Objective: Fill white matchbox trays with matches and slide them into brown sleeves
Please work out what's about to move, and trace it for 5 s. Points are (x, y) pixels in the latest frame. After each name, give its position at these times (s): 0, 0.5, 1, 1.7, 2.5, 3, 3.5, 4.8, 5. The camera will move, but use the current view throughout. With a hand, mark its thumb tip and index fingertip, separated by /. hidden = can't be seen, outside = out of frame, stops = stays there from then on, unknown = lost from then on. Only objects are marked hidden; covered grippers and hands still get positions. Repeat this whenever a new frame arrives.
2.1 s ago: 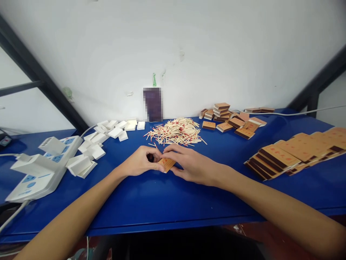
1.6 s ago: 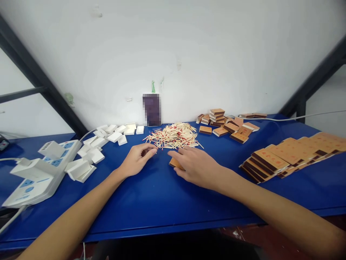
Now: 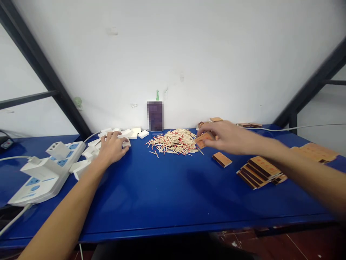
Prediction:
brown matchbox sleeve: (204, 139) (175, 170) (174, 172) (182, 158) hidden hidden hidden hidden hidden
white matchbox tray: (125, 144) (139, 148) (158, 173) (164, 177) (168, 179) stops
left hand: (129, 145)/(127, 143) (144, 150)/(144, 150) (166, 179)/(162, 174) (167, 181)/(172, 176) (153, 156)/(158, 154) (157, 156)/(157, 158) (161, 156)/(161, 155) (157, 159)/(157, 159) (153, 157)/(153, 159)
right hand: (205, 141)/(200, 139) (173, 167)/(172, 170) (173, 165)/(169, 169) (182, 163)/(173, 157) (176, 158)/(172, 157) (178, 158)/(168, 158) (176, 161)/(167, 162) (179, 160)/(176, 158) (172, 162)/(173, 164)

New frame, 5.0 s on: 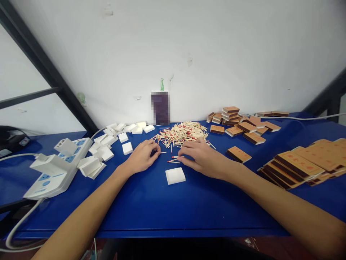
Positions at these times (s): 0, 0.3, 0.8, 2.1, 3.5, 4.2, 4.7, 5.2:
left hand: (159, 152)/(159, 154) (160, 165)/(161, 167) (175, 161)/(174, 157) (162, 153)/(167, 155) (166, 160)/(175, 161) (169, 155)/(172, 153) (161, 147)/(166, 144) (162, 149)/(166, 147)
right hand: (179, 158)/(181, 160) (182, 152)/(186, 158) (185, 149)/(193, 156) (186, 150)/(185, 151) (184, 152)/(179, 156) (180, 153)/(177, 156) (183, 150)/(174, 151) (185, 149)/(179, 152)

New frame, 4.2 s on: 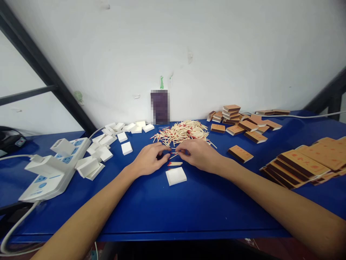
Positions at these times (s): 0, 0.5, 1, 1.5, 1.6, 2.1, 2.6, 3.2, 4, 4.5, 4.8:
left hand: (169, 154)/(172, 152) (161, 147)/(166, 144) (162, 148)/(165, 146) (164, 149)/(166, 150) (163, 147)/(165, 149) (175, 155)/(176, 153) (170, 160)/(169, 158) (177, 182)/(170, 171) (157, 148)/(160, 145) (160, 150)/(162, 148) (162, 151)/(163, 153)
right hand: (180, 152)/(177, 155) (183, 150)/(174, 151) (185, 149)/(179, 151) (186, 149)/(185, 152) (186, 149)/(185, 152) (183, 145)/(182, 149) (181, 150)/(175, 152) (184, 152)/(182, 155) (175, 166)/(170, 161) (175, 166)/(173, 168) (177, 156)/(175, 158)

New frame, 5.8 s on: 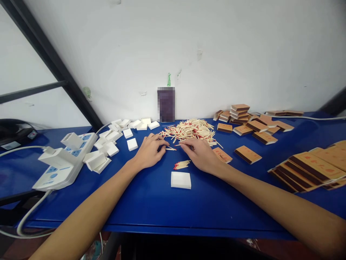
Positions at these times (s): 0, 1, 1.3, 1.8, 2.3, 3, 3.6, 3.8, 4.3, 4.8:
few red-tipped matches: (171, 149) (175, 151) stops
left hand: (165, 146)/(169, 146) (170, 152)/(175, 151) (169, 149)/(173, 142) (173, 150)/(174, 151) (179, 150)/(181, 152) (172, 145)/(179, 145) (173, 144)/(172, 149) (172, 144)/(170, 151) (171, 151)/(168, 150) (175, 155)/(170, 152)
right hand: (182, 144)/(183, 154) (181, 150)/(179, 154) (183, 146)/(182, 149) (192, 141)/(188, 143) (184, 148)/(180, 147) (188, 144)/(180, 145) (187, 147)/(176, 145) (186, 146)/(178, 145) (183, 152)/(178, 154) (184, 149)/(179, 152)

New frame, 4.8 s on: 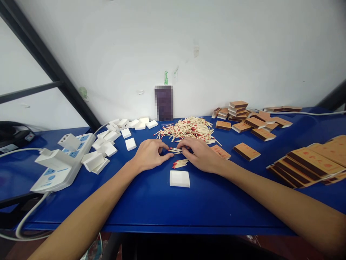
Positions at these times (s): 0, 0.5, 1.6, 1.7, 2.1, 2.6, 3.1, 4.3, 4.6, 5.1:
left hand: (173, 154)/(168, 151) (168, 155)/(170, 151) (167, 150)/(173, 149) (166, 148)/(172, 144) (168, 149)/(174, 140) (171, 151)/(175, 146) (171, 152)/(176, 148) (173, 153)/(179, 148) (177, 155)/(182, 146) (174, 154)/(181, 150)
right hand: (183, 147)/(177, 150) (183, 150)/(176, 151) (187, 146)/(177, 144) (187, 146)/(177, 144) (189, 145)/(177, 142) (189, 145)/(180, 144) (188, 145)/(182, 145) (185, 145)/(178, 148) (185, 145)/(182, 150) (185, 144)/(181, 144)

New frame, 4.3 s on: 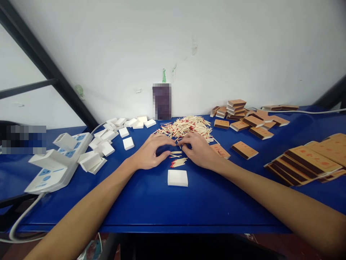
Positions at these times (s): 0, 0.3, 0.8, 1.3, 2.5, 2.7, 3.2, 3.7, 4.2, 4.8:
left hand: (171, 152)/(177, 147) (175, 154)/(180, 145) (172, 153)/(179, 149) (171, 152)/(176, 150) (174, 154)/(176, 149) (172, 151)/(174, 150) (167, 146)/(165, 147) (166, 146)/(169, 147) (164, 148)/(163, 149) (165, 146)/(165, 149)

